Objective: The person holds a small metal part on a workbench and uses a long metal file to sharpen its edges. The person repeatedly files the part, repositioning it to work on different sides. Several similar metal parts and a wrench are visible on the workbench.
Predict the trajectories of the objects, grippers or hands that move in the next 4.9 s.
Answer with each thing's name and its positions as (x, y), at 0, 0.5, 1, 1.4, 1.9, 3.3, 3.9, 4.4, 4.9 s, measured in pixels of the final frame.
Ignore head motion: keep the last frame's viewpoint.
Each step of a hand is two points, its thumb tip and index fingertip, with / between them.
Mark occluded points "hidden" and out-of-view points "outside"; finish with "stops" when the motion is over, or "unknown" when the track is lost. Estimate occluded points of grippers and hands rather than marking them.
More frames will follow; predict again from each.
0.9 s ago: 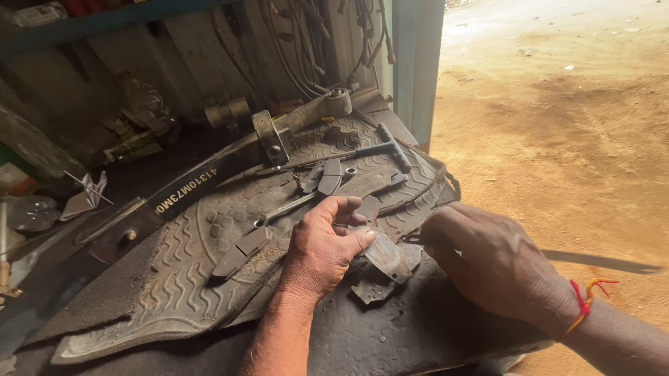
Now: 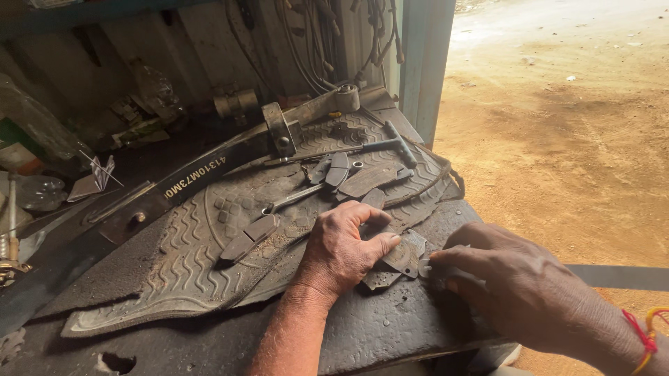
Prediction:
long flat metal blade (file): (580, 276) (576, 276) (582, 290) (571, 279) (589, 297) (579, 282) (585, 284) (570, 267) (561, 262)
left hand: (395, 240)/(384, 225) (393, 243)/(391, 231) (395, 247)/(393, 234) stops
right hand: (451, 285)/(432, 266) (451, 283)/(434, 269) (437, 280)/(421, 272) (444, 289)/(425, 275) (438, 285)/(418, 272) (432, 281)/(417, 264) (442, 269)/(425, 261) (439, 268)/(425, 268) (443, 275)/(421, 266)

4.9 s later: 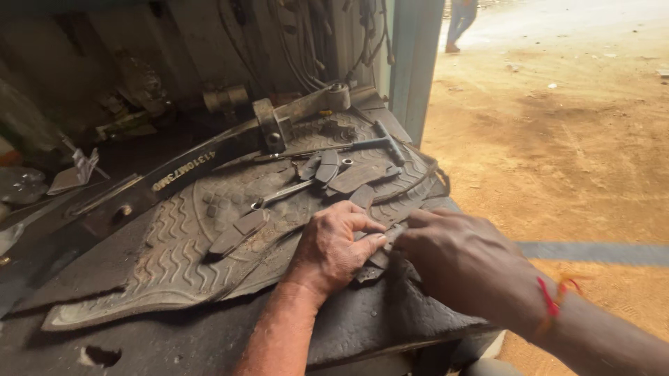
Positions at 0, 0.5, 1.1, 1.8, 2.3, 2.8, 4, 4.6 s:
long flat metal blade (file): (538, 251) (550, 265) (528, 244) (536, 270) (531, 249) (527, 256) (500, 242) (492, 241)
thin metal brake pad shim: (384, 251) (383, 247) (375, 252) (385, 251) (377, 253) (382, 260) (357, 256) hidden
left hand: (384, 239)/(383, 229) (370, 224)/(373, 205) (372, 224)/(373, 209) (370, 225)/(378, 203) (361, 227)/(353, 209) (375, 233)/(358, 208) (371, 230)/(348, 198) (366, 228)/(349, 197)
right hand: (429, 264)/(408, 256) (414, 264)/(401, 261) (416, 252)/(408, 248) (416, 230)/(416, 208) (412, 238)/(411, 224) (412, 241)/(416, 236) (374, 249)/(374, 243) (377, 257)/(369, 248)

